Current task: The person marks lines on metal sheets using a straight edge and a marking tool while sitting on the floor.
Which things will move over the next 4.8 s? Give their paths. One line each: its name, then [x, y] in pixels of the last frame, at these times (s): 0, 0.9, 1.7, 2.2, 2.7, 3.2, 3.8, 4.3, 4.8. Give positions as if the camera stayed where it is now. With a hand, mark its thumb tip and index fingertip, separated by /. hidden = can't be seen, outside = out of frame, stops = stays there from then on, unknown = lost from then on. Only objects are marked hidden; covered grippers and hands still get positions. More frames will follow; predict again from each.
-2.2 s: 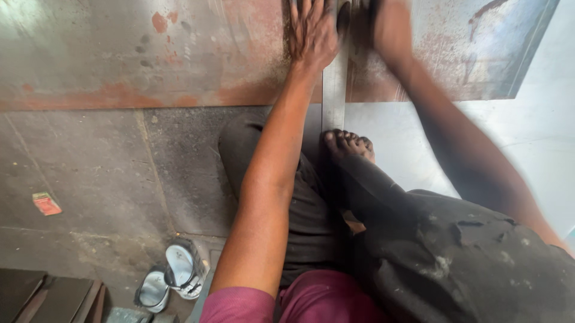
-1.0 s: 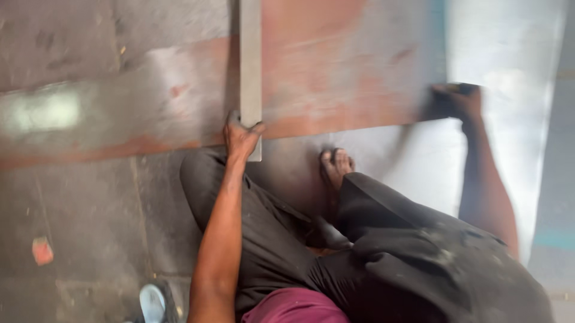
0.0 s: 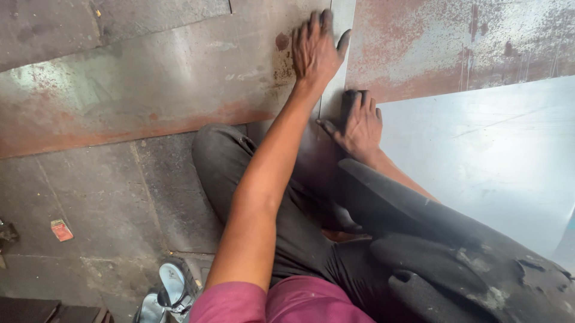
steel L-shaped square ruler: [341, 45] [338, 43] [341, 49] [343, 49] [349, 59] [343, 56] [339, 52] [340, 53] [340, 57]
left hand: [349, 36]/[325, 24] [344, 35]/outside [350, 32]/[329, 7] [351, 31]/[332, 2] [347, 34]/[337, 8] [351, 29]/[332, 4] [347, 31]/[325, 5] [348, 32]/[328, 7] [349, 31]/[330, 9]
right hand: [326, 125]/[357, 93] [334, 136]/[357, 109] [335, 131]/[358, 108] [400, 9]/[397, 9] [382, 24]/[381, 23] [366, 119]/[365, 101] [334, 138]/[359, 113] stops

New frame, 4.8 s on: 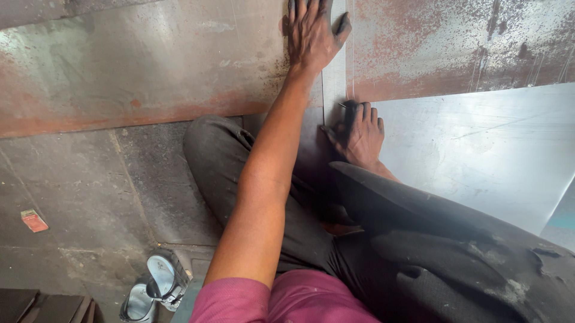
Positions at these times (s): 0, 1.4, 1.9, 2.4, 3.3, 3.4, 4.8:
steel L-shaped square ruler: [337, 45] [340, 38] [340, 51] [347, 18] outside outside outside
thin marking scriber: [343, 105] hidden [361, 7] [361, 68] outside outside hidden
left hand: [347, 17]/outside [352, 27]/outside [342, 15]/outside outside [257, 89]/[232, 62] [243, 100]/[230, 68] outside
right hand: [326, 131]/[354, 106] outside [378, 48]/[376, 34] [370, 89]/[364, 69] [434, 3]/outside outside outside

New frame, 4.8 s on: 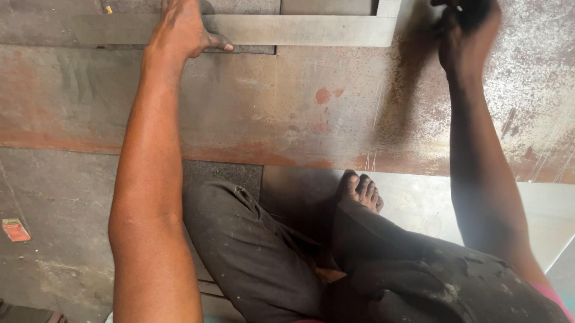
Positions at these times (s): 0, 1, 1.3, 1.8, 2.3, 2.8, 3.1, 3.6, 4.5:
steel L-shaped square ruler: [256, 30] [267, 21] [268, 21] [266, 21] [265, 21] [260, 29] [264, 27] [263, 29] [267, 31]
thin marking scriber: hidden [426, 60] [423, 61] [421, 59] [441, 77] [418, 82] [400, 60] [388, 50] [392, 79]
left hand: [229, 48]/outside [232, 37]/[215, 30] [233, 36]/[216, 29] [232, 38]/[215, 30] [232, 43]/[207, 25] [236, 49]/[211, 7] [239, 47]/[214, 16] [241, 45]/[216, 24] [244, 51]/[219, 8]
right hand: [453, 16]/outside [424, 62]/[424, 53] [419, 66]/[422, 56] [422, 67]/[420, 53] [432, 78]/[437, 66] [409, 76]/[413, 70] [392, 57]/[398, 51] [387, 50]/[386, 50] [386, 79]/[386, 71]

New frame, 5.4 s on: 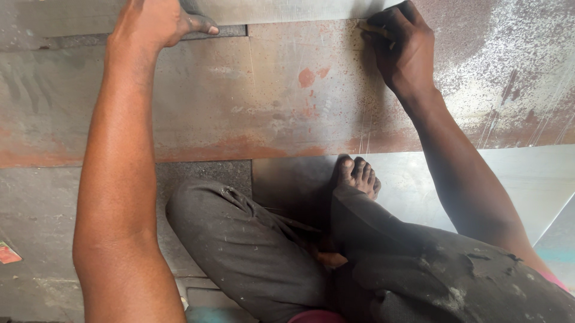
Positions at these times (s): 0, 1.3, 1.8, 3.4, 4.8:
steel L-shaped square ruler: [234, 11] [233, 13] [231, 16] [213, 26] [223, 23]
thin marking scriber: [374, 30] [383, 60] [355, 27] [312, 64] [323, 65]
left hand: [215, 32]/[184, 14] [211, 35]/[178, 12] [210, 34]/[184, 22] [163, 31]/[146, 36] [175, 34]/[146, 31]
right hand: [367, 34]/[372, 24] [371, 59]/[376, 50] [351, 34]/[353, 25] [313, 65]/[317, 65] [324, 67]/[328, 66]

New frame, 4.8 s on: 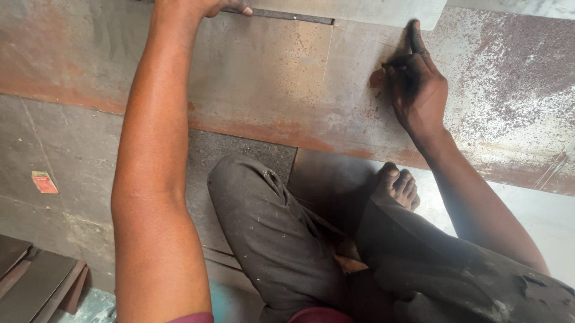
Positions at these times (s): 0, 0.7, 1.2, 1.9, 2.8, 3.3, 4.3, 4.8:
steel L-shaped square ruler: [301, 6] [289, 71] [303, 86] [303, 108] [323, 111] [423, 60] [416, 57] [414, 62]
thin marking scriber: [391, 66] [478, 113] hidden hidden hidden hidden hidden hidden
left hand: [250, 9]/[223, 1] [264, 98]/[239, 65] [285, 108]/[262, 86] [292, 124]/[277, 95] [282, 135]/[285, 96] [270, 106]/[288, 89] [271, 116]/[284, 97] [273, 114]/[283, 99]
right hand: [392, 68]/[396, 68] [477, 111]/[478, 105] [490, 121]/[510, 116] [507, 135]/[514, 126] [357, 119]/[360, 91] [397, 133]/[392, 97] [390, 130]/[382, 103] [388, 130]/[380, 104]

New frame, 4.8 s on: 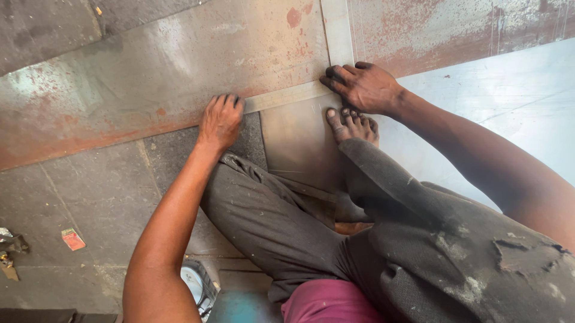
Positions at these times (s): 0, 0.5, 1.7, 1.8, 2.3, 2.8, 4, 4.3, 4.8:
steel L-shaped square ruler: [337, 29] [342, 40] [340, 25] [339, 24] [339, 27] [344, 40] outside outside outside
thin marking scriber: hidden hidden hidden hidden hidden hidden [393, 21] outside outside
left hand: [236, 116]/[240, 99] [234, 109]/[239, 101] [243, 123]/[240, 99] [242, 123]/[239, 98] [242, 124]/[239, 99] [234, 113]/[237, 102] [341, 56]/[344, 0] [337, 39]/[347, 3] [339, 40]/[349, 17]
right hand: [339, 96]/[324, 76] [344, 93]/[326, 75] [343, 91]/[327, 72] [344, 92]/[327, 73] [344, 93]/[327, 74] [347, 93]/[329, 74] [398, 32]/[404, 28] [400, 2]/outside outside

